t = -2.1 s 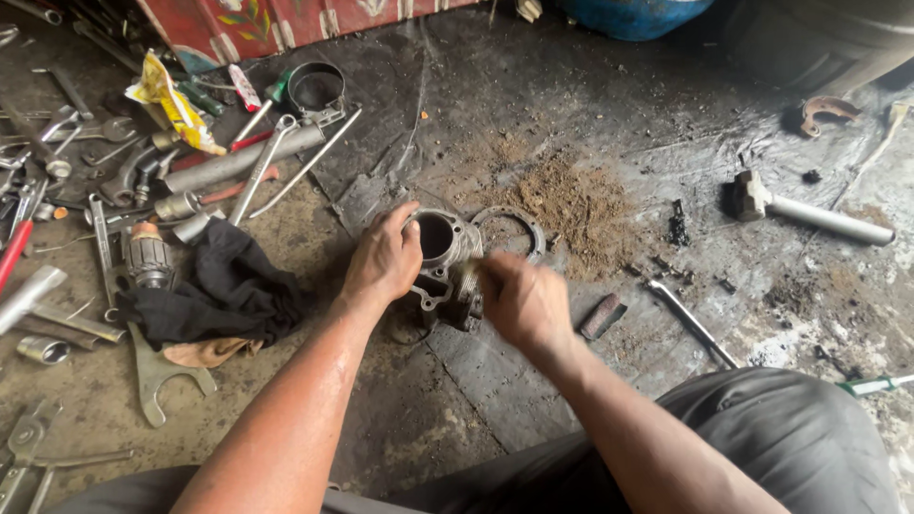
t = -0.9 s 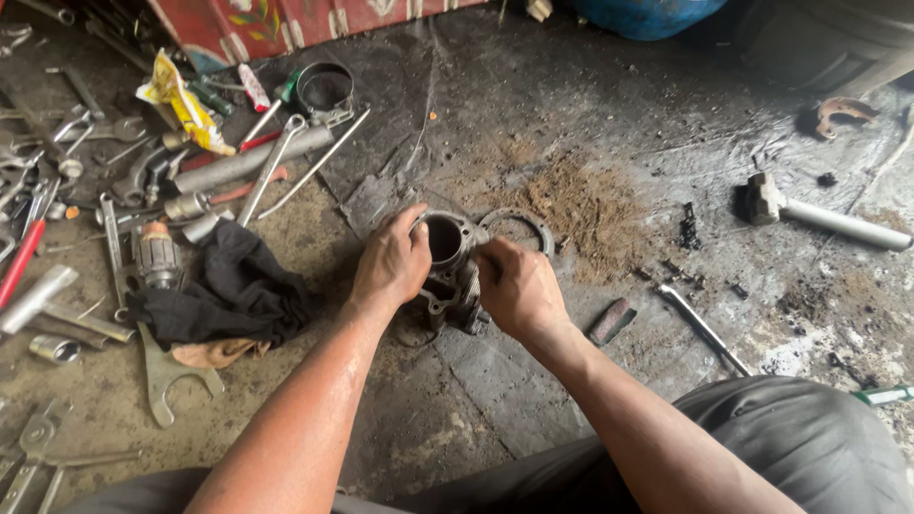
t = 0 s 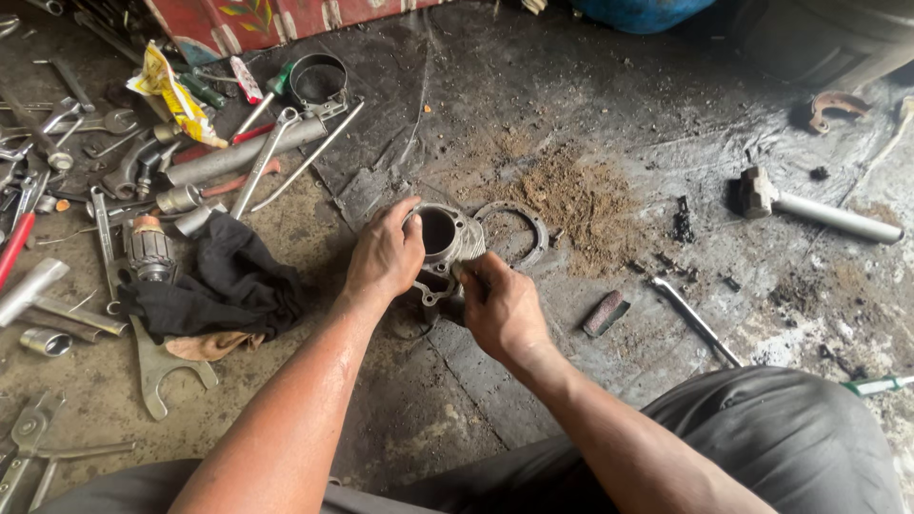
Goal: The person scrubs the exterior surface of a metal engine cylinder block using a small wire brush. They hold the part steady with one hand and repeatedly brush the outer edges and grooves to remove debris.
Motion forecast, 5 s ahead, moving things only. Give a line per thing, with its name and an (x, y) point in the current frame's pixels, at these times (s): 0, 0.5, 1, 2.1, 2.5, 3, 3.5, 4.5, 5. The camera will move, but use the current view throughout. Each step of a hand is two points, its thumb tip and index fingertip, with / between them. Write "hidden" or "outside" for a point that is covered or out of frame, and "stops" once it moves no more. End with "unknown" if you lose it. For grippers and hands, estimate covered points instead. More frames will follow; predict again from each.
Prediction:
small flat wire brush: (463, 271) (468, 283) (466, 286) hidden hidden hidden hidden (508, 233) (493, 276)
left hand: (414, 217)/(411, 201) (414, 219)/(414, 203) (415, 216)/(415, 200) (414, 220)/(415, 204) (415, 218)/(415, 203) (414, 217)/(413, 202) (415, 220)/(414, 205) (469, 253)/(414, 199) (468, 287)/(448, 214)
right hand: (469, 275)/(469, 282) (467, 282)/(465, 273) (477, 289)/(474, 288) (486, 259)/(478, 268) (478, 265)/(473, 275) (483, 259)/(473, 268) (485, 252)/(481, 254) (515, 230)/(510, 226) (483, 284)/(494, 279)

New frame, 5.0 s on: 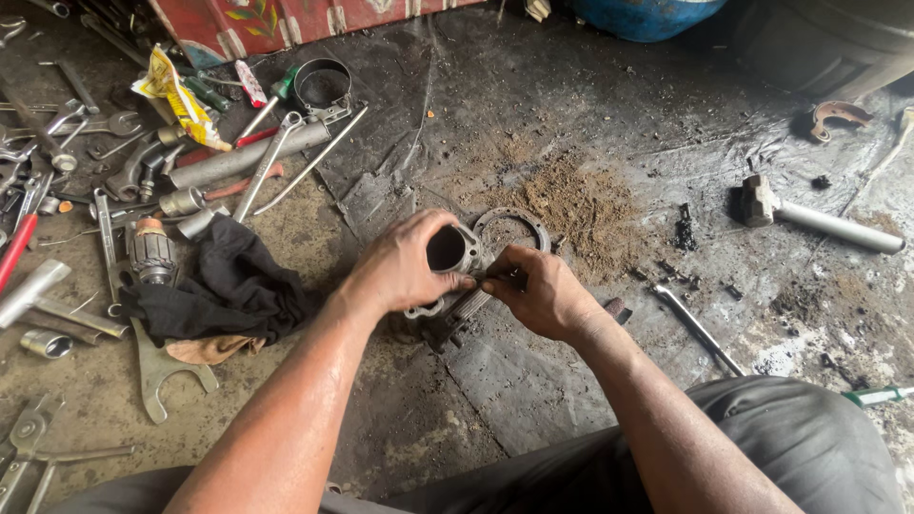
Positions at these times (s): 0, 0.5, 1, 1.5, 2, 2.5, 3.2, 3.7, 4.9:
small flat wire brush: (496, 280) (491, 281) (493, 273) (490, 273) (490, 269) (495, 257) (469, 327) (499, 261) (499, 235)
left hand: (470, 291)/(451, 216) (464, 303)/(450, 217) (466, 307)/(450, 219) (467, 314)/(448, 218) (466, 315)/(449, 218) (471, 310)/(449, 218) (430, 235)/(434, 215) (436, 234)/(435, 212) (438, 246)/(449, 210)
right hand: (486, 288)/(497, 282) (490, 291)/(498, 290) (492, 283)/(499, 280) (484, 281)/(492, 279) (490, 275)/(496, 275) (501, 258)/(504, 274) (476, 322)/(481, 335) (512, 262)/(507, 271) (507, 235)/(507, 238)

